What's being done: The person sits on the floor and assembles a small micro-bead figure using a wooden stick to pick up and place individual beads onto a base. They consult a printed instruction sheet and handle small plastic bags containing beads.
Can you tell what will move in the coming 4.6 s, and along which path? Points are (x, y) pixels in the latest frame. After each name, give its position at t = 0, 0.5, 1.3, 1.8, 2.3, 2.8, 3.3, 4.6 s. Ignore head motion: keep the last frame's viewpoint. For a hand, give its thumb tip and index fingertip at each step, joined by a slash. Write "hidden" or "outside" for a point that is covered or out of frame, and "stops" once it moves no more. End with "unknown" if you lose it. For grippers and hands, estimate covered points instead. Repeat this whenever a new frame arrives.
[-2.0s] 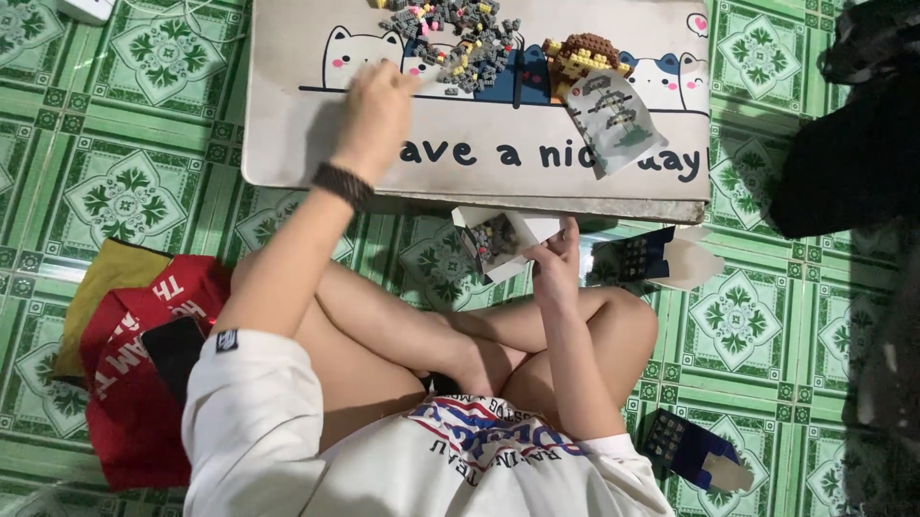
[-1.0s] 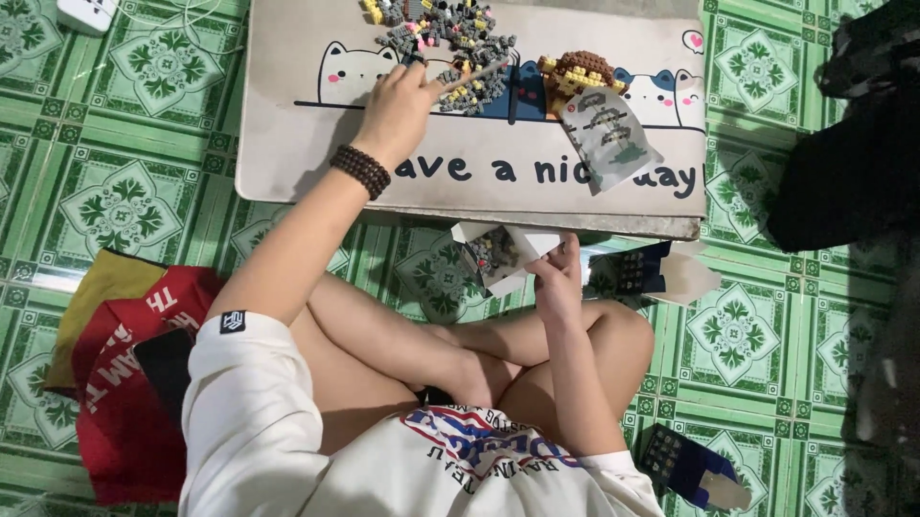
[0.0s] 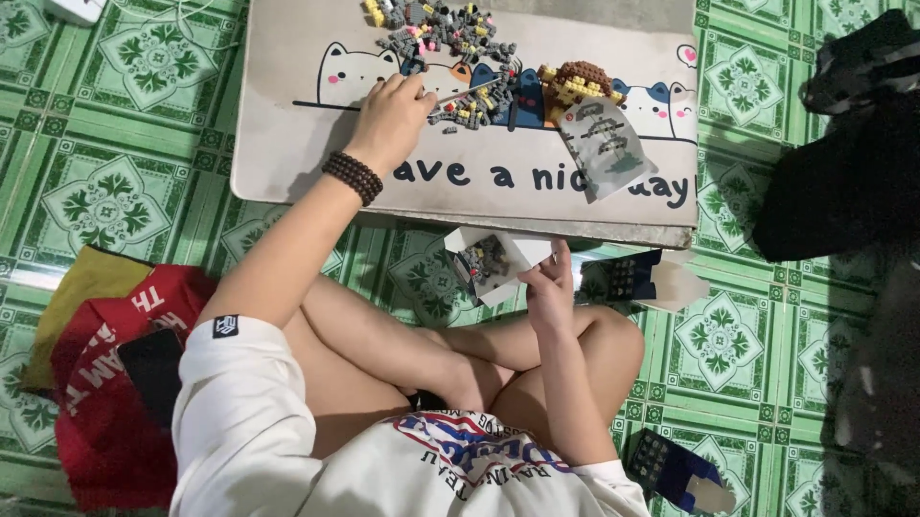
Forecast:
flat wooden stick: (470, 90) (468, 84) (491, 83) (495, 119) (507, 158) (469, 148) (518, 163) (512, 168)
small open white box: (492, 263) (490, 262) (487, 263) (486, 263) (485, 262) (489, 262) (516, 265) (507, 262)
pile of loose micro blocks: (463, 57) (459, 55) (452, 37) stops
left hand: (420, 113)/(433, 94) (426, 112)/(429, 87) (446, 99)/(450, 105) (446, 121)/(454, 125) (457, 159)/(472, 160) (437, 202)/(448, 188) (485, 205)/(493, 196) (464, 194)/(479, 188)
right hand: (522, 271)/(555, 236) (520, 271)/(551, 235) (519, 275)/(547, 239) (519, 277)/(548, 242) (519, 277)/(552, 242) (518, 274)/(549, 241) (536, 280)/(583, 244) (529, 276)/(579, 244)

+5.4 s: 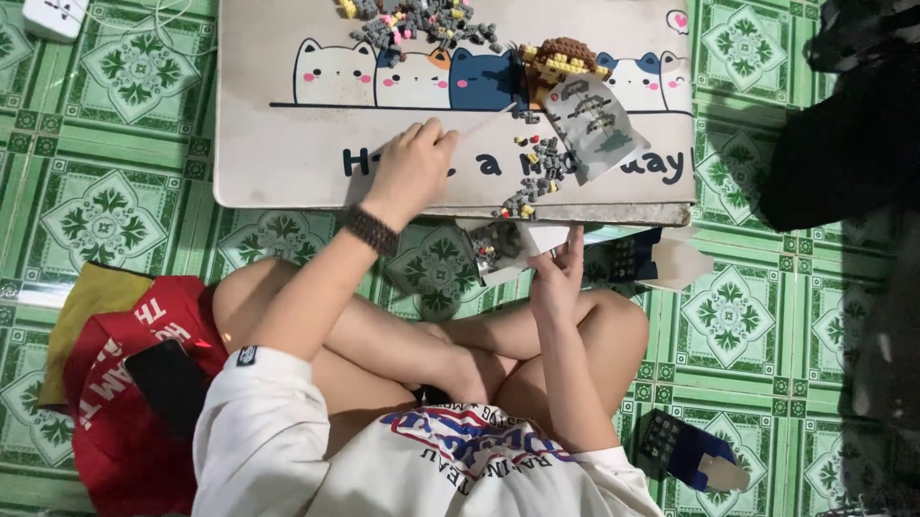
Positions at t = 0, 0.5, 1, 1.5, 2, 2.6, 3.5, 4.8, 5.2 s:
flat wooden stick: (486, 121) (517, 132) (521, 182) (549, 150) (520, 204) (574, 191) (508, 220) outside (453, 39)
small open white box: (509, 247) (506, 254) (504, 253) (507, 251) (505, 248) (510, 252) (502, 250) (486, 256) (494, 254)
pile of loose micro blocks: (423, 24) (423, 24) (423, 24) (423, 24) (423, 24) (423, 24) (423, 24) (451, 29) (456, 49)
left hand: (441, 154)/(451, 147) (463, 134)/(479, 133) (472, 161)/(480, 165) (498, 130)/(511, 137) (474, 187)/(481, 193) (549, 154)/(545, 165) (466, 212)/(473, 212) (402, 3)/outside (432, 63)/(430, 46)
right hand: (531, 264)/(582, 230) (548, 272)/(577, 231) (546, 268)/(573, 228) (546, 266)/(580, 228) (543, 264)/(578, 224) (545, 269)/(573, 226) (533, 264)/(572, 227) (522, 266)/(550, 246) (527, 260)/(564, 225)

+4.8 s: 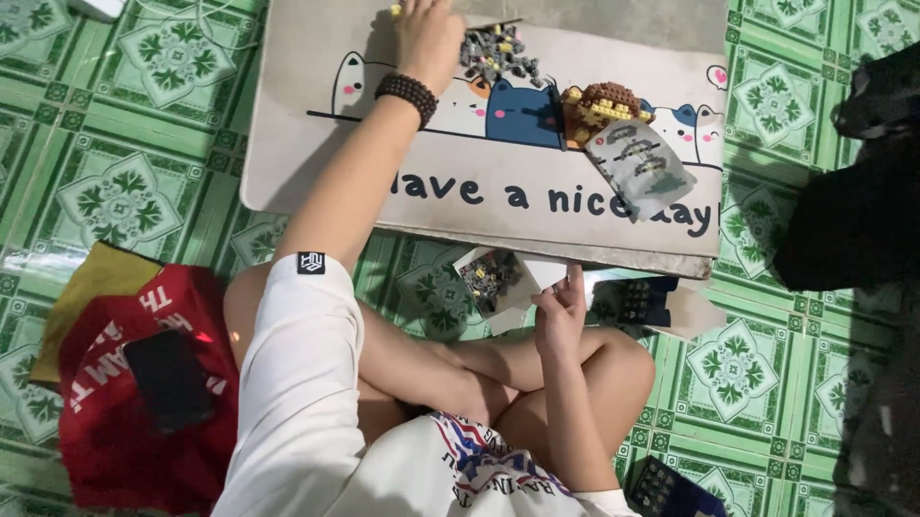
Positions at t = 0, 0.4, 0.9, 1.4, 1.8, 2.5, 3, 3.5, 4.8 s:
flat wooden stick: (492, 24) (493, 65) (509, 31) (488, 84) (519, 38) (495, 94) (515, 44) (584, 166) (566, 20)
pile of loose micro blocks: (492, 55) (495, 74) (493, 78) (493, 105) (489, 107) (504, 120) (510, 114) stops
left hand: (447, 24)/(460, 10) (469, 86)/(469, 69) (461, 34)/(468, 34) (465, 83)/(447, 85) (478, 54)/(482, 36) (443, 120)/(453, 106) (463, 62)/(473, 43) (544, 140)/(562, 136) (547, 43)/(531, 36)
right hand: (535, 297)/(566, 280) (541, 291)/(581, 259) (538, 289)/(575, 263) (546, 293)/(586, 262) (548, 293)/(579, 261) (543, 305)/(575, 266) (544, 302)/(575, 264) (540, 310)/(571, 273) (538, 316)/(569, 272)

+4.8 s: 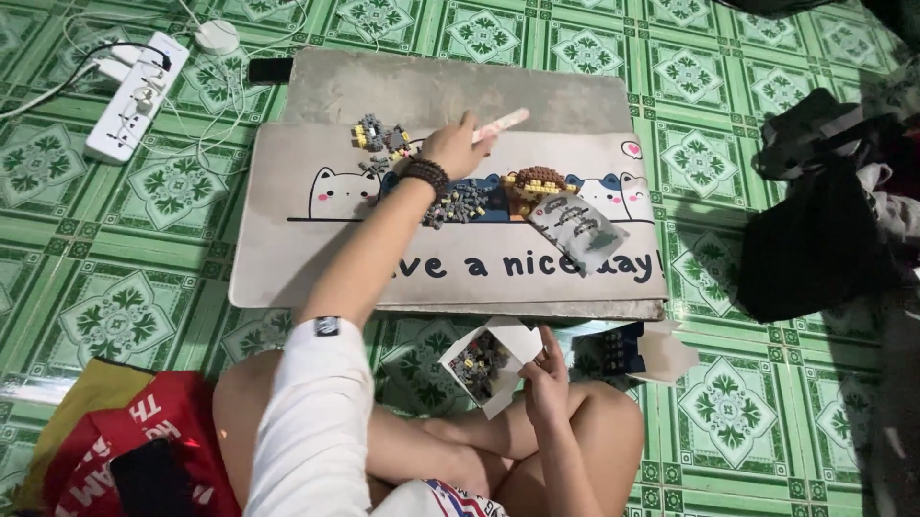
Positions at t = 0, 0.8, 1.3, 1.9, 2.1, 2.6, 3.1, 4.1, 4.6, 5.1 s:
flat wooden stick: (497, 126) (466, 185) (467, 194) (477, 209) (475, 221) (482, 220) (556, 263) (319, 197) (450, 214) (490, 230)
small open white box: (486, 363) (492, 364) (489, 358) (504, 362) (512, 363) (564, 362) (559, 354) (495, 352) stops
pile of loose micro blocks: (454, 205) (448, 212) (454, 238) (470, 233) (470, 236) (468, 235) (428, 227) (438, 233) (467, 239) (486, 251)
left hand: (485, 144)/(473, 141) (430, 184)/(433, 195) (429, 192)/(434, 203) (442, 205)/(447, 212) (435, 206)/(443, 213) (446, 213)/(453, 219) (525, 255)/(526, 258) (314, 230)/(313, 229) (425, 245)/(428, 237) (446, 239)/(459, 241)
right hand: (522, 381)/(546, 334) (527, 384)/(552, 336) (523, 374)/(551, 330) (537, 382)/(567, 339) (548, 386)/(577, 343) (594, 397)/(635, 371) (584, 381)/(634, 354) (530, 377)/(567, 344) (529, 367)/(569, 329) (537, 358)/(564, 325)

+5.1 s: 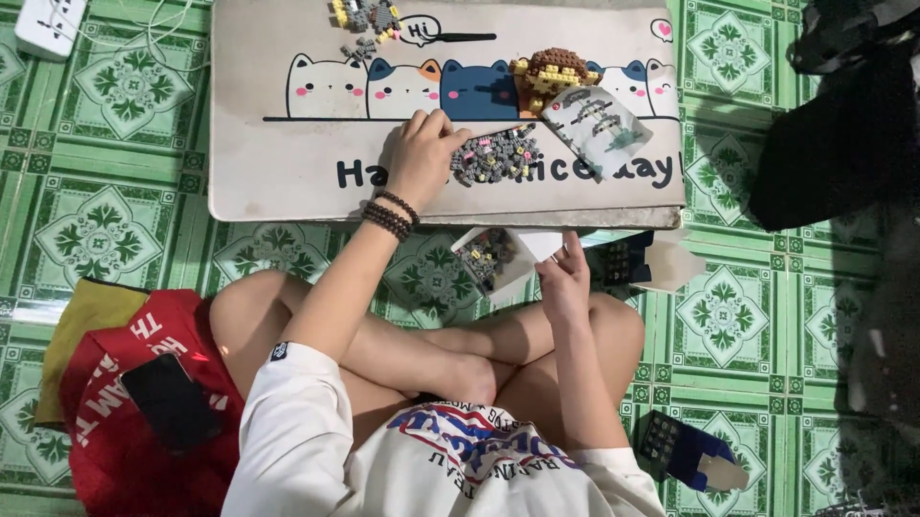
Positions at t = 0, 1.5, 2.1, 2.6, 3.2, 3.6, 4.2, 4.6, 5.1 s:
flat wooden stick: (499, 131) (495, 115) (501, 163) (478, 210) (536, 138) (540, 162) (517, 206) (516, 232) (521, 202)
pile of loose micro blocks: (494, 155) (522, 177) (518, 185) (530, 186) (528, 188) (527, 189) (513, 225) (524, 214) (524, 213)
left hand: (449, 142)/(463, 144) (460, 133)/(468, 121) (457, 156)/(466, 156) (439, 217)/(448, 213) (500, 135)/(512, 126) (507, 146)/(510, 148) (480, 195)/(486, 195) (481, 221)/(489, 219) (492, 198)/(491, 197)
right hand: (541, 270)/(570, 236) (527, 255)/(568, 231) (525, 264)/(569, 236) stops

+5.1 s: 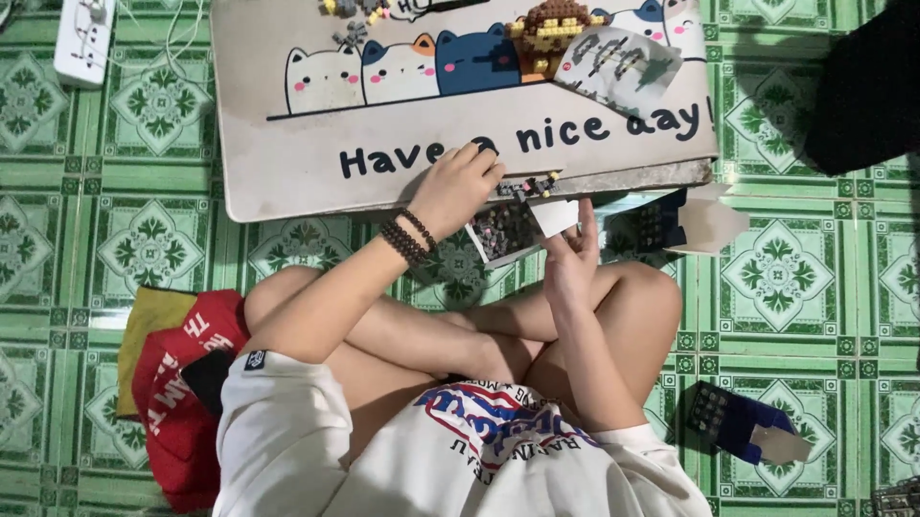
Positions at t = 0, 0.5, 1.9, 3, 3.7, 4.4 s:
flat wooden stick: (526, 177) (516, 210) (433, 64) (490, 145) (463, 156) (480, 127)
pile of loose micro blocks: (528, 188) (506, 239) (491, 232) stops
gray and yellow partly built block figure: (352, 6) (352, 6) (442, 78) (503, 167) stops
left hand: (495, 175)/(494, 174) (480, 199)/(483, 198) (409, 72)/(417, 64) (472, 178)/(473, 175) (432, 187)/(437, 179) (442, 150)/(450, 146)
right hand: (542, 243)/(588, 205) (550, 247)/(591, 203) (535, 238)/(575, 203) (524, 241)/(565, 205) (531, 242)/(571, 207) (538, 246)/(575, 210)

